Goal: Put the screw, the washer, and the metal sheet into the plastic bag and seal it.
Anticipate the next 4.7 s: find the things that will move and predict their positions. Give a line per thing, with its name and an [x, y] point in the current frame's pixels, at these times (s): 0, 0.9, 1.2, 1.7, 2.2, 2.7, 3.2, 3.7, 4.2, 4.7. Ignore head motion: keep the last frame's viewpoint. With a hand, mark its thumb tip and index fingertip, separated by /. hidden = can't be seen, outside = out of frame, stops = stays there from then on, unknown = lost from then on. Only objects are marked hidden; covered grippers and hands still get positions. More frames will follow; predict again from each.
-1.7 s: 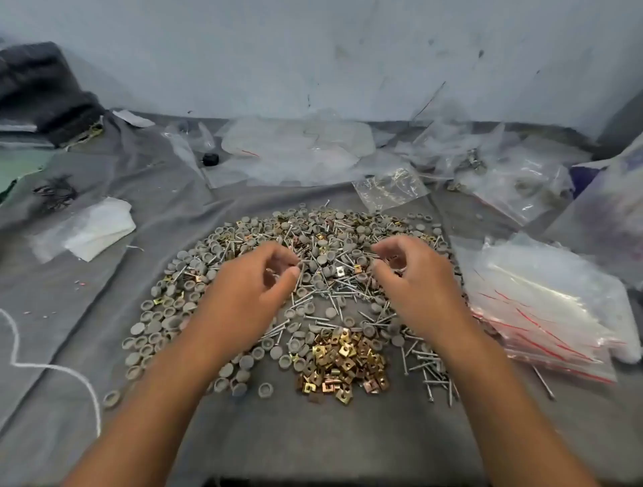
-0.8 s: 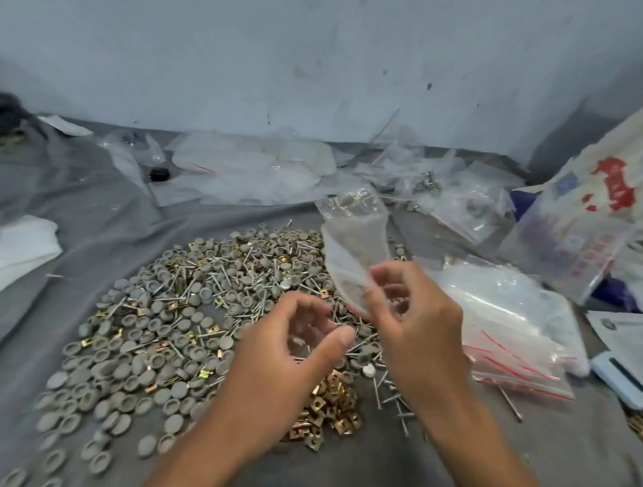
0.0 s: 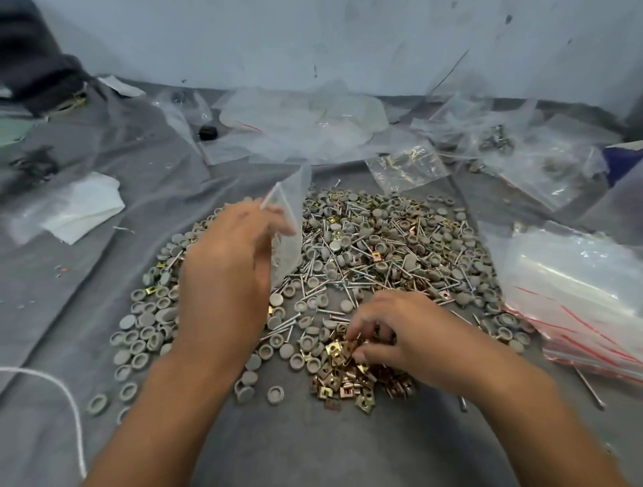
clear zip bag with red strip: [288, 221] [327, 247] [331, 250] [316, 252] [319, 255] [326, 257] [325, 263] stops
square brass metal clip: [359, 343] [352, 272] hidden hidden hidden hidden hidden hidden hidden hidden
square brass metal clip: hidden hidden hidden hidden [344, 354] [335, 276] hidden hidden hidden hidden
square brass metal clip: hidden hidden hidden hidden hidden hidden hidden hidden [360, 335] [356, 318]
left hand: [266, 232]/[282, 233] [361, 295]/[359, 245] [351, 284]/[350, 238] [337, 275]/[329, 232] [343, 281]/[334, 239] [355, 294]/[346, 248] [350, 293]/[342, 245] [345, 291]/[338, 245] stops
right hand: [344, 356]/[342, 336] [346, 280]/[346, 260] [357, 272]/[359, 261] [341, 357]/[345, 341] [338, 358]/[330, 341] [341, 281]/[339, 268] [349, 291]/[354, 286] [340, 345]/[340, 327] [352, 342]/[358, 332] [353, 320]/[343, 314]

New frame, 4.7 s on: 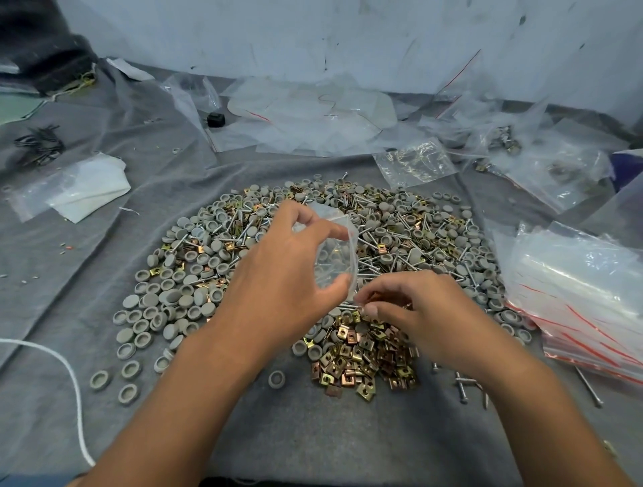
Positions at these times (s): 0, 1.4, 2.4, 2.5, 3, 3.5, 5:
silver screw: hidden hidden hidden hidden [465, 278] [346, 258] hidden
left hand: [353, 279]/[350, 232] [351, 275]/[349, 231] [358, 281]/[353, 232] [359, 282]/[355, 231] [366, 286]/[364, 233] [372, 288]/[369, 246] [370, 286]/[364, 228]
right hand: [359, 308]/[349, 301] [333, 342]/[346, 343] [445, 340]/[457, 321] [447, 338]/[454, 318] [459, 280]/[456, 271] [347, 265]/[343, 248] [452, 303]/[453, 309]

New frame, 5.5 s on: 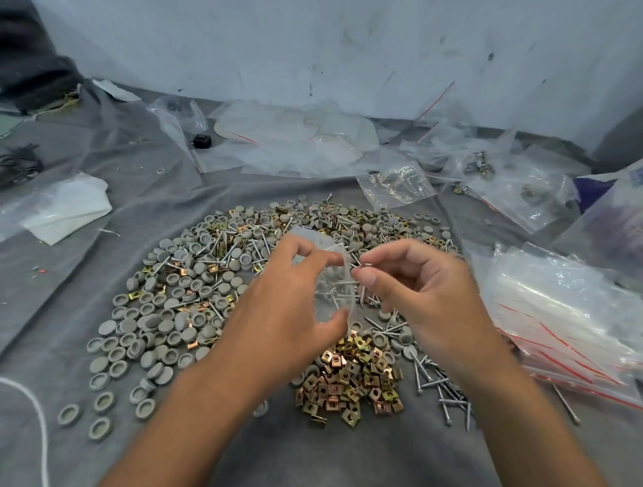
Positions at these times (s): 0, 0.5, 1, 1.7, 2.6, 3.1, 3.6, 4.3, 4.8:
clear zip bag with red strip: [332, 271] [329, 274] [321, 283] [315, 277] [231, 270] [235, 261] [238, 270] [240, 275] [237, 267]
silver screw: [362, 265] [333, 292] hidden hidden hidden hidden hidden hidden hidden
silver screw: hidden hidden [428, 343] [342, 276] hidden hidden hidden hidden hidden
round gray plastic washer: hidden hidden hidden hidden hidden [238, 373] [250, 270] [260, 264] hidden
left hand: [361, 311]/[352, 252] [358, 304]/[348, 253] [344, 320]/[340, 264] [346, 321]/[338, 254] [245, 311]/[252, 258] [211, 274]/[252, 242] [231, 282]/[257, 250] [258, 302]/[260, 233] [253, 296]/[253, 228]
right hand: [359, 277]/[359, 264] [340, 286]/[349, 268] [432, 348]/[429, 343] [343, 287]/[351, 280] [243, 376]/[233, 365] [239, 369]/[221, 361] [249, 280]/[244, 259] [255, 261]/[272, 250] [220, 440]/[219, 385]

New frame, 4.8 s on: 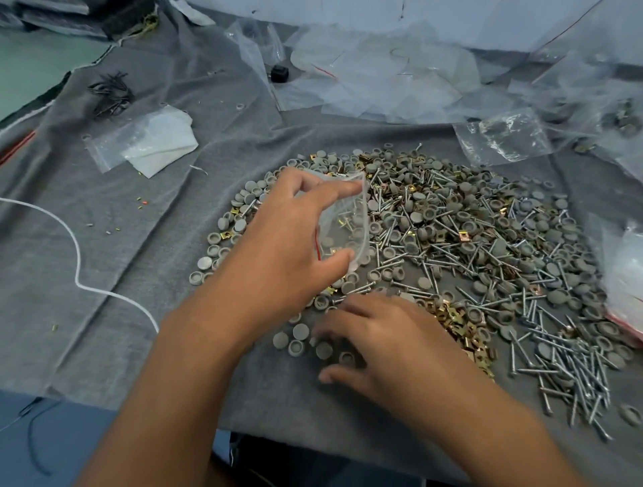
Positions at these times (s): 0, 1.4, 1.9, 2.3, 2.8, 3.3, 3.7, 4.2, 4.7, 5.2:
clear zip bag with red strip: [343, 221] [345, 224] [350, 220] [423, 220] [432, 226] [431, 245] [426, 254] [438, 243] [447, 241] [453, 242]
round gray plastic washer: [347, 358] [371, 201] hidden hidden hidden hidden hidden hidden hidden hidden
left hand: [356, 254]/[364, 180] [361, 254]/[367, 179] [348, 233]/[379, 176] [396, 186]/[370, 136] [409, 167]/[401, 154] [445, 203]/[447, 181] [451, 204]/[446, 197] [447, 196]/[440, 193] [430, 189]/[426, 182] [431, 188]/[433, 171]
right hand: [315, 386]/[313, 334] [365, 219]/[376, 212] [388, 210]/[383, 178] [483, 163]/[490, 141] [524, 173]/[509, 180] [489, 186]/[482, 186] [472, 194]/[468, 198] [500, 182]/[488, 186] [509, 179]/[508, 177] [513, 182]/[509, 177]

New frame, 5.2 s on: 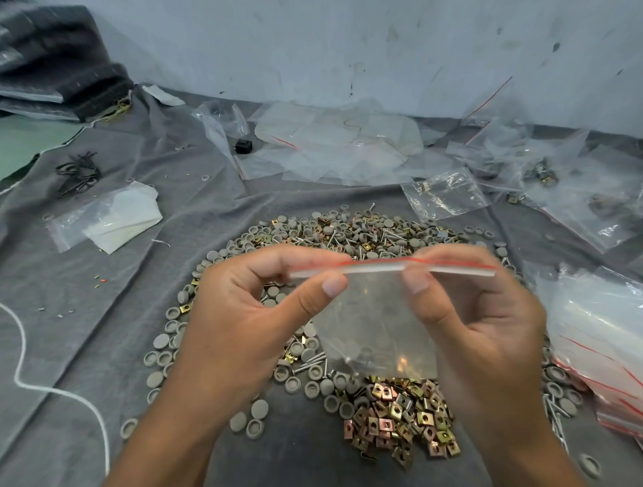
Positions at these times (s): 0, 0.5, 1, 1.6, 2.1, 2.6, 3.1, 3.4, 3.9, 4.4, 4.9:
clear zip bag with red strip: [380, 317] [371, 314] [357, 324] [370, 316] [573, 173] [548, 238] stops
clear zip bag with red strip: hidden hidden hidden hidden hidden [630, 344] [639, 343] outside [368, 287] [317, 247] [344, 281]
left hand: [343, 280]/[347, 262] [332, 258]/[334, 251] [362, 287]/[313, 253] [344, 270]/[322, 211] [333, 267]/[315, 217] [304, 249]/[301, 221] [325, 267]/[321, 232] [364, 280]/[361, 250] [396, 310]/[368, 300] [282, 250]/[304, 244] [316, 286]/[342, 272]
right hand: [411, 271]/[408, 266] [402, 279]/[418, 268] [375, 287]/[403, 251] [410, 282]/[438, 249] [598, 95]/[625, 99] [591, 344]/[590, 308] [629, 356]/outside outside [378, 294]/[387, 285] [341, 363]/[343, 347] [344, 360]/[337, 350]

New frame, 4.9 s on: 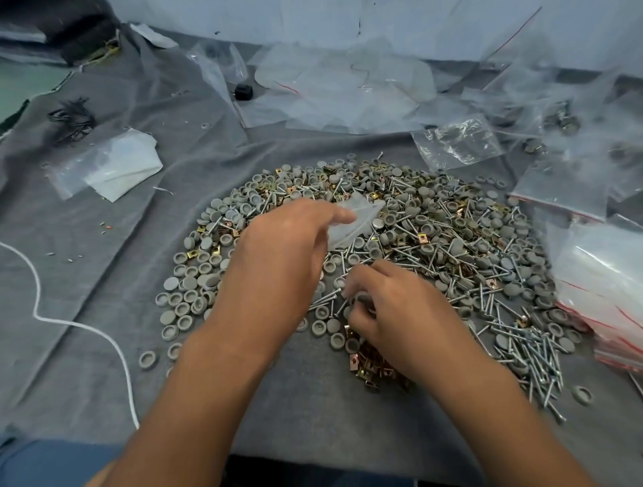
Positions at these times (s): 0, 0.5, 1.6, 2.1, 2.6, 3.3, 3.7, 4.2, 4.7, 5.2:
clear zip bag with red strip: [352, 221] [351, 234] [346, 216] [348, 211] [353, 218] [315, 183] [331, 201] [344, 229] [331, 203] [334, 214]
round gray plastic washer: [360, 298] [378, 235] hidden hidden hidden hidden hidden hidden hidden hidden
round gray plastic washer: hidden hidden hidden [360, 313] [363, 225] hidden hidden hidden hidden hidden
round gray plastic washer: hidden hidden hidden hidden hidden [328, 330] [331, 327] [363, 223] hidden hidden
round gray plastic washer: hidden hidden hidden hidden hidden hidden hidden [328, 331] [328, 331] [344, 282]
left hand: [324, 225]/[350, 211] [355, 257]/[362, 219] [349, 244]/[351, 193] [351, 248]/[355, 185] [361, 249]/[375, 188] [303, 206]/[313, 151] [326, 223]/[333, 169] [360, 252]/[373, 193] [334, 233]/[336, 169] [336, 243]/[345, 179]
right hand: [350, 301]/[343, 291] [372, 241]/[375, 224] [340, 325]/[339, 301] [357, 318]/[347, 305] [365, 230]/[372, 214] [315, 346]/[322, 312] [326, 328]/[318, 325] [363, 227]/[372, 214] [328, 301]/[334, 291] [348, 287]/[346, 280]

